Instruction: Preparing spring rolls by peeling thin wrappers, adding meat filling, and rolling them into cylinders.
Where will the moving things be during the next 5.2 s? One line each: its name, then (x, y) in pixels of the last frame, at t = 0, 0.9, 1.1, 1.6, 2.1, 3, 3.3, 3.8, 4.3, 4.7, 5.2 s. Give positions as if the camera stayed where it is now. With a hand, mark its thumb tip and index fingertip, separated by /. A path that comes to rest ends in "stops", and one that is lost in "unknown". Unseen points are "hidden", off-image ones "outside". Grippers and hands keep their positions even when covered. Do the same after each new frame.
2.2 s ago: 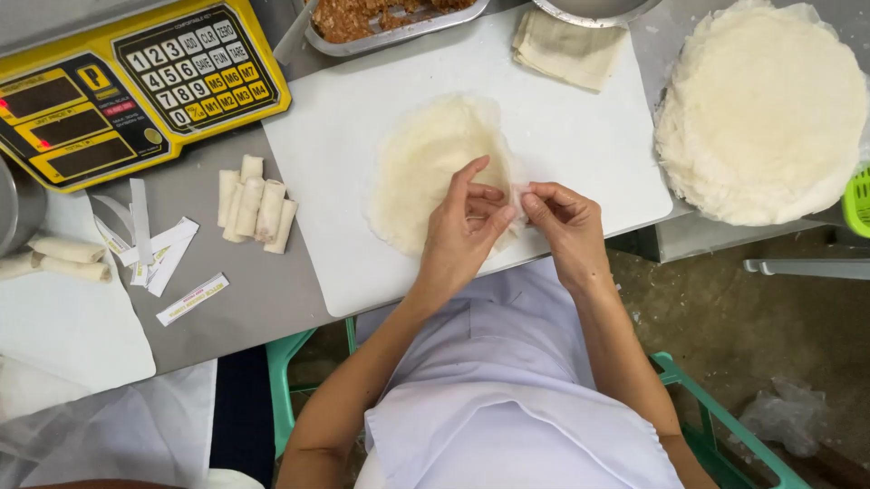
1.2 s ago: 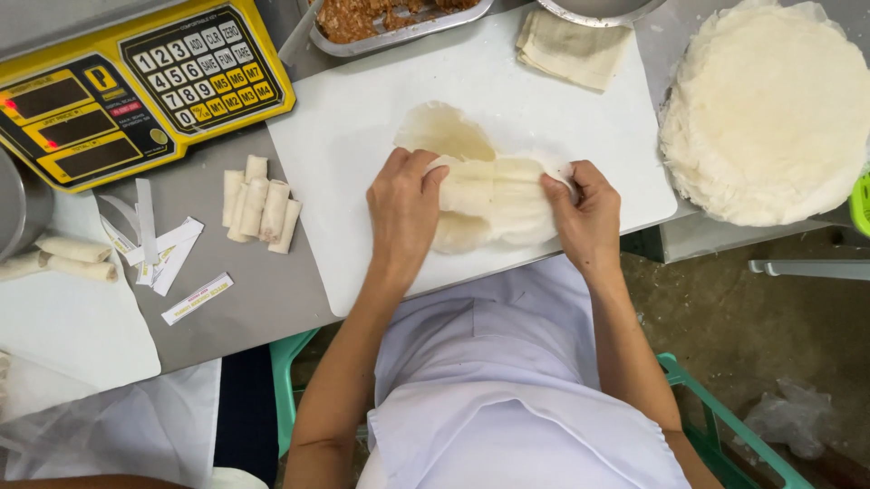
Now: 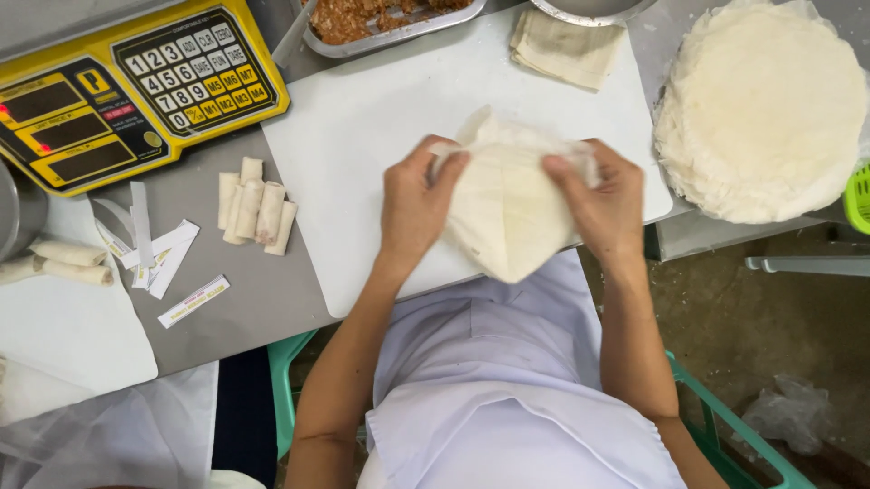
thin spring roll wrapper: (496, 197) (259, 140) (358, 148) (478, 186) (482, 193) (443, 185) (435, 177) (449, 182) (460, 194) (378, 178) (491, 208)
thin spring roll wrapper: hidden hidden hidden (499, 186) (501, 194) (464, 190) (469, 186) (509, 197) (514, 211) (655, 185) (756, 138)
thin spring roll wrapper: (530, 197) (767, 118) (765, 115) (765, 115) (765, 115) (765, 115) (765, 115) (765, 115) (765, 115) (765, 115) hidden
left hand: (462, 159)/(460, 154) (239, 102)/(235, 69) (458, 180)/(455, 143) (498, 229)/(506, 202) (490, 208)/(503, 162) (379, 181)/(351, 131) (502, 235)/(491, 191) (443, 197)/(442, 188) (399, 156)/(401, 150) (292, 128)/(293, 130) (486, 222)/(522, 191)
right hand: (537, 161)/(551, 154) (838, 119)/outside (676, 170)/(632, 142) (560, 206)/(557, 193) (555, 214)/(552, 204) (525, 226)/(522, 199) (506, 238)/(517, 188) (551, 218)/(554, 187) (546, 189)/(577, 157) (711, 157)/(747, 144) (635, 173)/(633, 101)

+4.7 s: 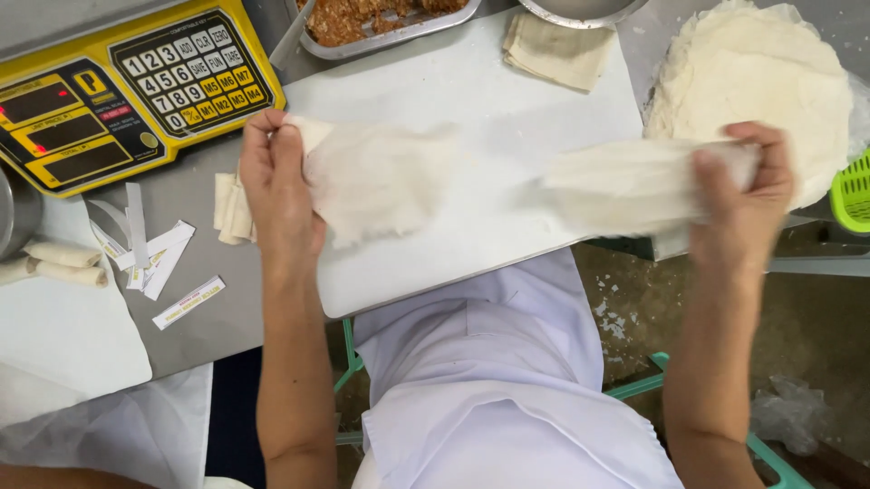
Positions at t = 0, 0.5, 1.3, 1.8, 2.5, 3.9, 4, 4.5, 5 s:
thin spring roll wrapper: (374, 177) (487, 205) (485, 188) (499, 174) (450, 165) (445, 185) stops
thin spring roll wrapper: (646, 183) (736, 135) stops
metal fork: (303, 16) (303, 16) (303, 16) (303, 16) (303, 16) (303, 16) (303, 16) outside outside
left hand: (289, 127)/(290, 129) (479, 216)/(514, 186) (459, 157)/(455, 168) (463, 211)/(459, 186) (416, 213)/(428, 215) (376, 217)/(386, 230) (373, 216)/(375, 229) (311, 9)/outside (295, 16)/outside
right hand: (699, 155)/(733, 142) (623, 168)/(621, 99) (543, 200)/(531, 178) (539, 168)/(546, 151) (506, 208)/(502, 206) (432, 198)/(434, 142) (428, 201)/(432, 140) (401, 219)/(404, 159) (386, 226)/(388, 144)

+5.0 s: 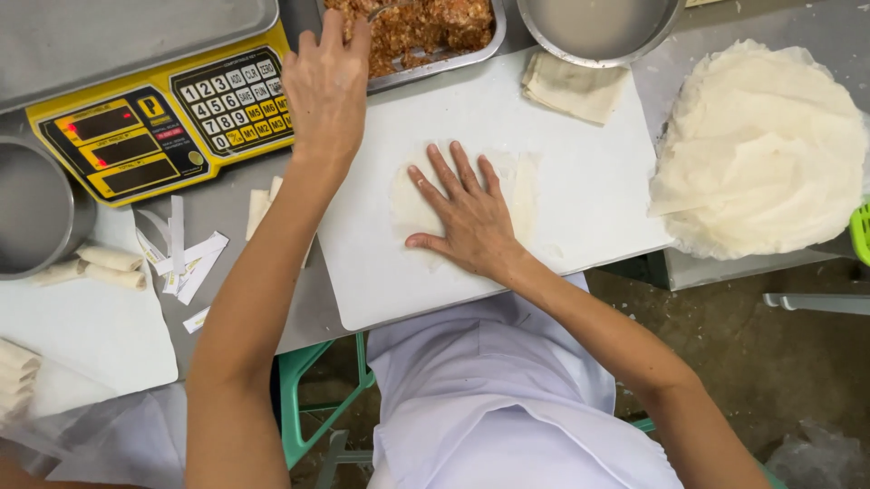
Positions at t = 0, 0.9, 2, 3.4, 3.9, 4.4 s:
metal fork: (370, 16) (386, 67) (420, 266) (424, 232) (391, 187) (380, 154)
portion of meat filling: hidden (428, 55) (466, 241) (468, 242) (465, 246) (461, 221)
left hand: (334, 54)/(351, 28) (336, 87)/(386, 56) (396, 320)/(412, 273) (398, 226)/(416, 232) (375, 179)/(390, 186) (375, 57)/(375, 70)
right hand: (404, 244)/(410, 168) (463, 330)/(468, 265) (483, 295)/(490, 289) (501, 274)/(493, 281) (499, 259)/(488, 263) (501, 184)/(493, 164)

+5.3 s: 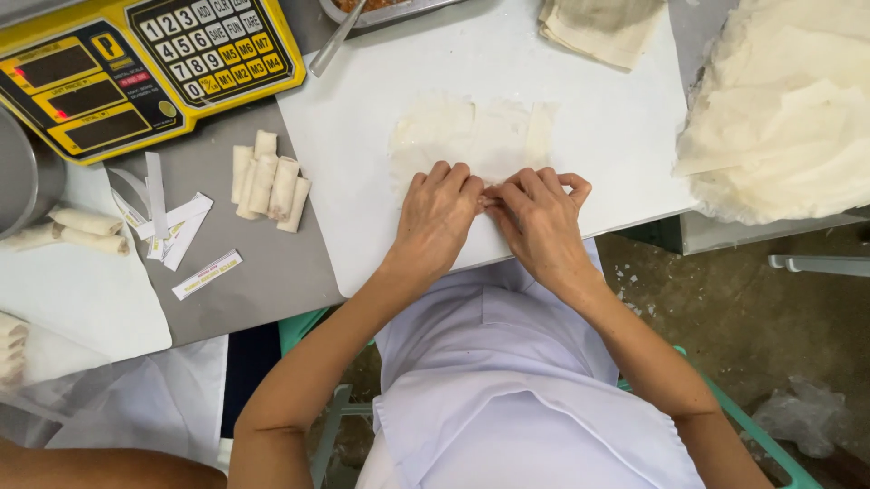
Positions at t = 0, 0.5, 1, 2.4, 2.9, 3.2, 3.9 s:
thin spring roll wrapper: (474, 152) (473, 153) (475, 147) (465, 141) (468, 144) (468, 140) (469, 130)
left hand: (473, 202)/(470, 200) (441, 189)/(435, 187) (493, 187)/(494, 192) (464, 190)/(470, 190) (462, 191)/(460, 187) (455, 175)/(460, 172) (457, 155)/(467, 144)
right hand: (492, 208)/(491, 200) (506, 190)/(510, 178) (539, 198)/(548, 190) (477, 191)/(476, 168) (482, 180)/(481, 172) (480, 161)/(487, 146) (495, 147)/(488, 143)

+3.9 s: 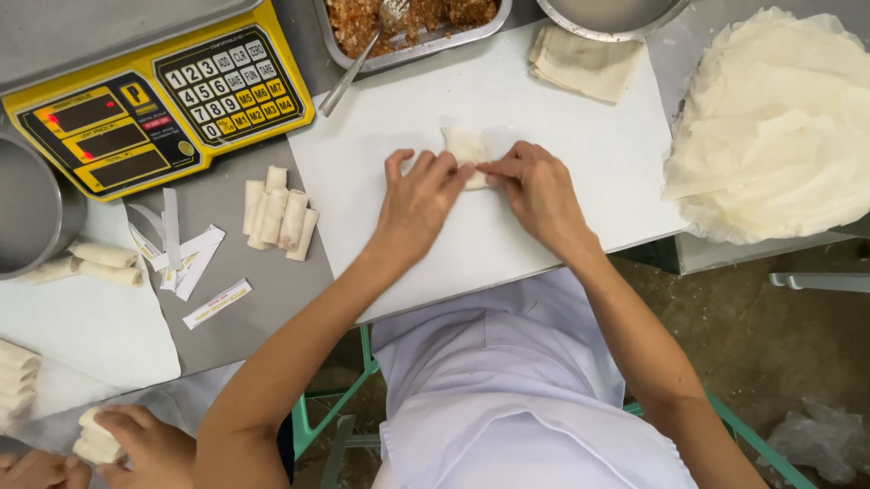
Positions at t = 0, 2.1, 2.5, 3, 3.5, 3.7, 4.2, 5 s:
thin spring roll wrapper: (468, 162) (503, 202) (503, 202) (505, 204) (501, 207) (502, 206) (485, 183) (486, 198)
left hand: (457, 185)/(466, 174) (517, 42)/(569, 24) (446, 178)/(508, 179) (537, 165)/(522, 178) (522, 172)/(518, 182) (522, 167)/(522, 176) (432, 137)/(490, 98) (477, 203)/(486, 174)
right hand: (492, 176)/(486, 172) (465, 266)/(496, 198) (466, 291)/(488, 216) (464, 283)/(491, 216) (467, 279)/(492, 217) (467, 280)/(492, 217) (452, 228)/(474, 162) (510, 164)/(526, 112)

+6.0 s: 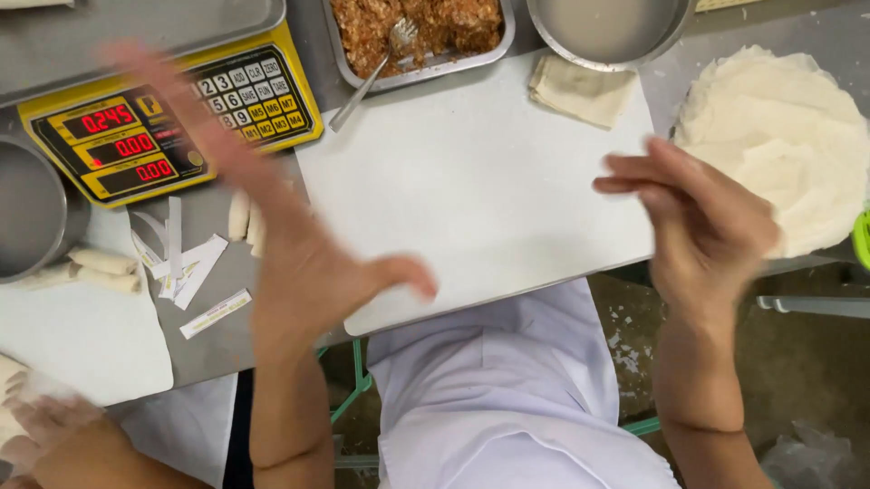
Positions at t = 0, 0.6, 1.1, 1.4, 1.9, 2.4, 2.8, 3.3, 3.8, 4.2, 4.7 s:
thin spring roll wrapper: (775, 163) (761, 163) (760, 161) (744, 186) (549, 213) (509, 204) (458, 198) (499, 250) (495, 163) (482, 153) (470, 224)
left hand: (438, 278)/(229, 155) (600, 284)/(610, 209) (577, 262)/(586, 205) (605, 341)/(634, 319) (529, 232)/(530, 221) (507, 202)/(511, 177) (416, 160)/(430, 134) (454, 206)/(470, 156) (436, 160)/(434, 156) (416, 138)/(416, 133) (409, 270)/(433, 259)
right hand: (642, 183)/(645, 157) (679, 219)/(732, 163) (675, 211)/(677, 181) (719, 176)/(732, 171) (597, 177)/(590, 160) (543, 171)/(504, 162) (538, 186)/(478, 180) (498, 254)/(500, 247) (547, 167)/(552, 166) (547, 144)/(560, 137) (525, 276)/(513, 276)

